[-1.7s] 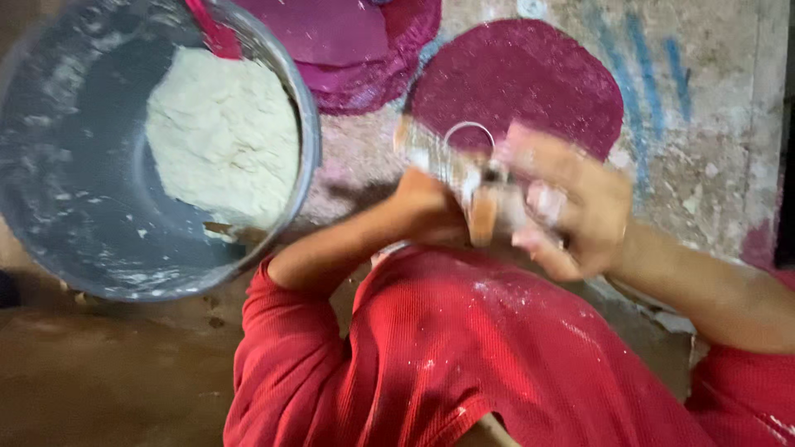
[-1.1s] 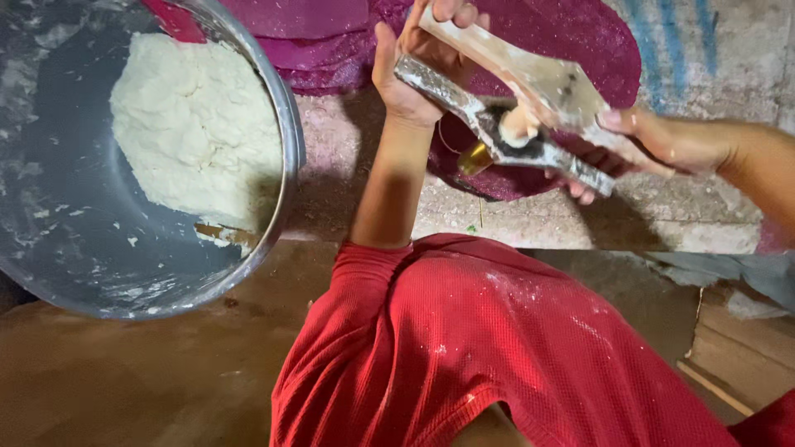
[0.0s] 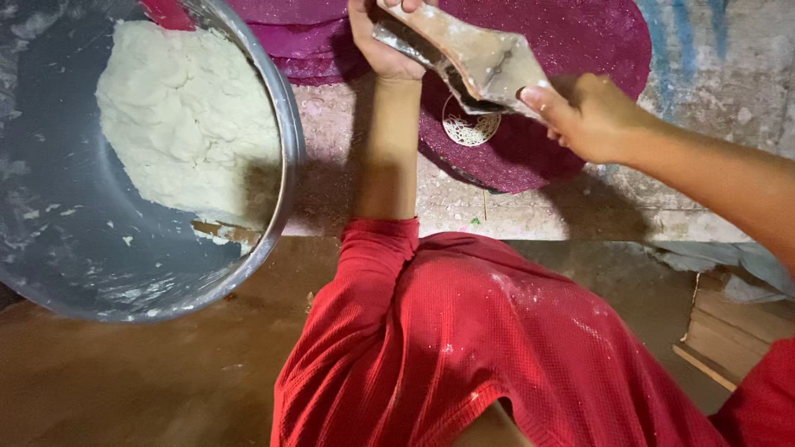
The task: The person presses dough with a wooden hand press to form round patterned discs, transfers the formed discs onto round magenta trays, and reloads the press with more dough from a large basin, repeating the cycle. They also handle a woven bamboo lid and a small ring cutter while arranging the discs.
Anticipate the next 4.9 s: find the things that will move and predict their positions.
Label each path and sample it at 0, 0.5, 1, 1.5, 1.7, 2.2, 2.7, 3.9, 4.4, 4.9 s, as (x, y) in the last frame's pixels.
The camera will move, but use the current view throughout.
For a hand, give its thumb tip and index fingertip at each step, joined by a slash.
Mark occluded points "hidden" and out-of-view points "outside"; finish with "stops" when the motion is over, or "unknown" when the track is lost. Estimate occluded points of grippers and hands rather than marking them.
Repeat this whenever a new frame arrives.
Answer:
wooden hand press with brass cylinder: (487, 72) (496, 70) (492, 68) (665, 116) (682, 127) (692, 136) (631, 108) (480, 46) (491, 46) (472, 48)
small white ring cutter: (471, 117) (471, 117) (471, 117) (470, 118) (469, 103) (468, 66) (465, 91) (479, 12) stops
right hand: (532, 92)/(550, 123) (542, 87)/(564, 133) (538, 97)/(526, 105) (693, 185)/(638, 138) (705, 194)/(654, 139) (706, 208)/(660, 152) (667, 161)/(603, 159) (523, 60)/(553, 89) (529, 53)/(550, 87) (517, 57)/(525, 80)

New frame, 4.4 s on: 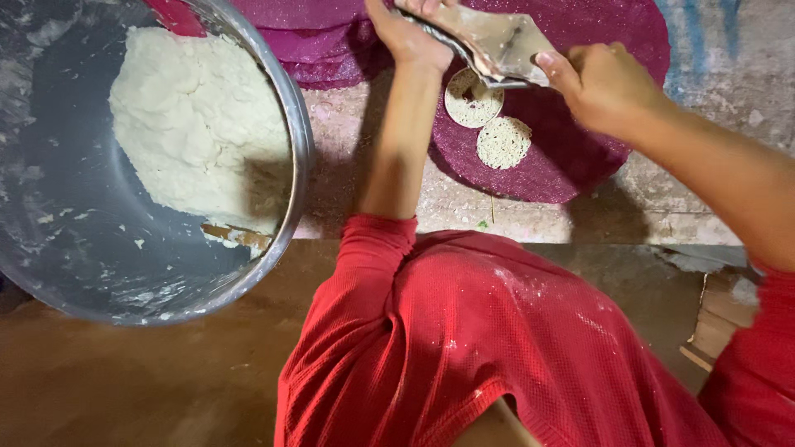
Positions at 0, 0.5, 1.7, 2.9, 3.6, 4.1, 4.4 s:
wooden hand press with brass cylinder: (499, 50) (481, 52) (646, 118) (479, 99) (274, 349) (109, 258) (86, 239)
right hand: (539, 57)/(559, 90) (526, 61)/(534, 84) (627, 171)/(591, 228) (541, 126)/(472, 164) (279, 311)/(278, 288) (132, 118)/(79, 112) (224, 174)/(211, 171)

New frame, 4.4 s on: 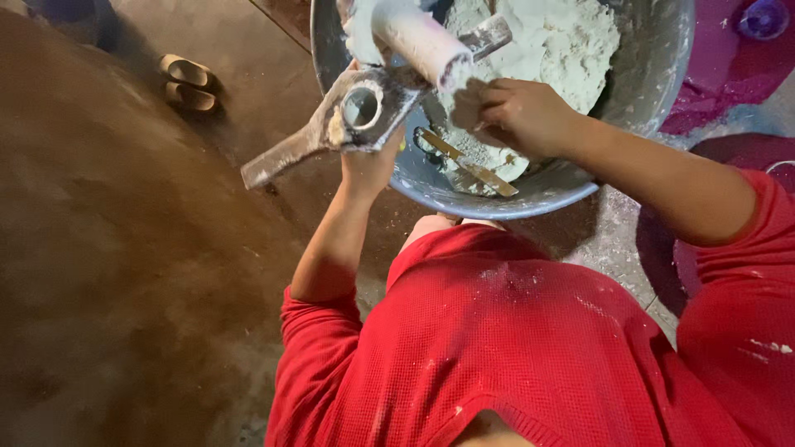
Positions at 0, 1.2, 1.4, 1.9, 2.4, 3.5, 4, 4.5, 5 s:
wooden hand press with brass cylinder: (370, 99) (356, 116) (354, 115) (361, 104) (382, 89) (431, 93) (413, 82) (427, 84) (425, 83)
flat wooden dough spatula: (467, 163) (467, 163) (439, 147) (478, 138) (532, 126) (490, 114) (485, 97) (469, 106) (464, 100)
left hand: (398, 117)/(389, 101) (386, 133)/(383, 123) (387, 129)/(383, 117) (395, 116)/(379, 96) (411, 91)/(387, 57) (454, 102)/(455, 56) (444, 88)/(432, 28) (450, 96)/(445, 34) (447, 89)/(439, 37)

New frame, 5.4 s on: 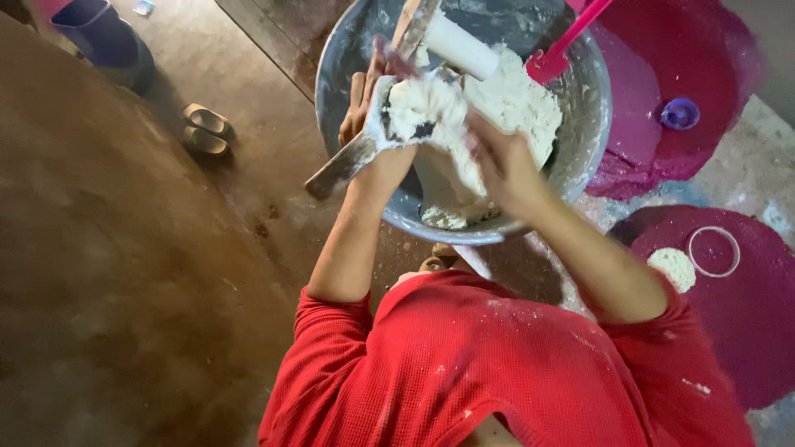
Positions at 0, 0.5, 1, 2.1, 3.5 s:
wooden hand press with brass cylinder: (404, 109) (410, 96) (440, 127) (574, 265) outside
round magenta mesh tray: (720, 304) (720, 304) (720, 304) (720, 304) (677, 344)
flat wooden dough spatula: (457, 137) (459, 130) (515, 92) (411, 212) (411, 212)
left hand: (408, 101)/(389, 65) (415, 88)/(404, 48) (452, 143)/(446, 96) (541, 302)/(565, 267) (577, 289)/(574, 272)
right hand: (477, 146)/(462, 115) (479, 167)/(472, 134) (536, 132)/(538, 111) (775, 300)/(723, 199) outside/(725, 446)

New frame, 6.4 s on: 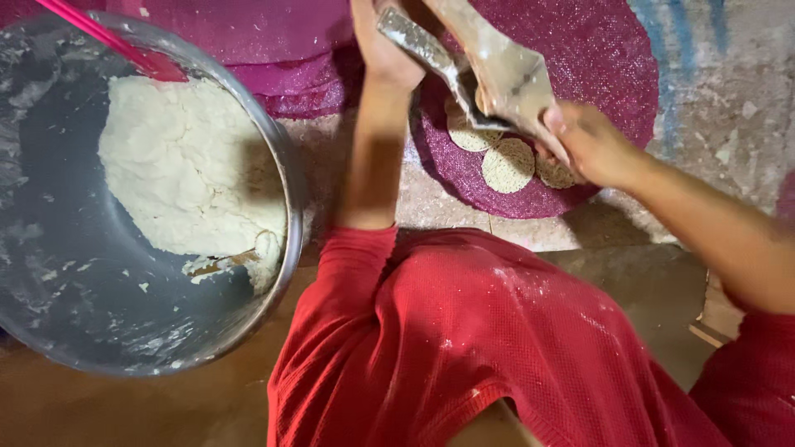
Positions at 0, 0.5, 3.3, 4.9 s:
wooden hand press with brass cylinder: (503, 82) (639, 114) (498, 20) (576, 71)
small white ring cutter: (475, 123) (477, 123) (505, 90) (505, 90)
left hand: outside (469, 160)/(472, 82) outside (414, 204)/(380, 69)
right hand: (547, 111)/(539, 141) (697, 172)/(625, 145) (548, 22)/(549, 70) (603, 102)/(543, 171)

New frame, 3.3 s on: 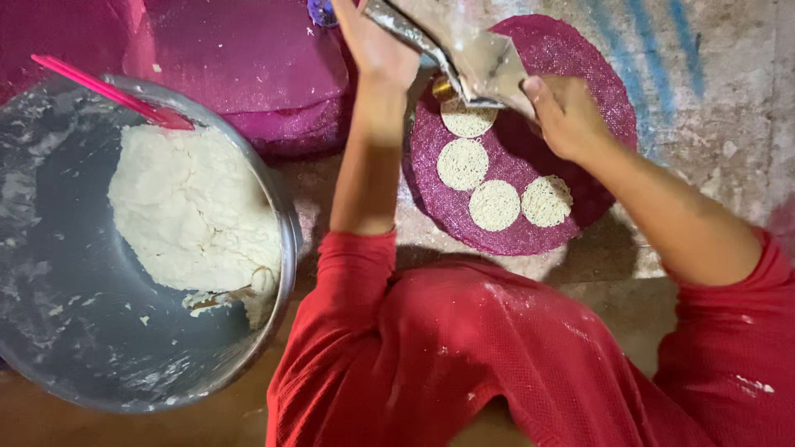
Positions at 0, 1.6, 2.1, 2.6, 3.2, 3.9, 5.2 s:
wooden hand press with brass cylinder: (482, 70) (547, 126) (112, 161) (117, 136) (247, 328) (209, 265) (227, 234)
left hand: outside (386, 264)/(354, 143) unknown
right hand: (529, 72)/(534, 112) (577, 151)/(522, 215) (167, 111)/(194, 104) (158, 136)/(207, 111) (254, 350)/(202, 291) (273, 150)/(260, 139) (276, 271)/(247, 267)

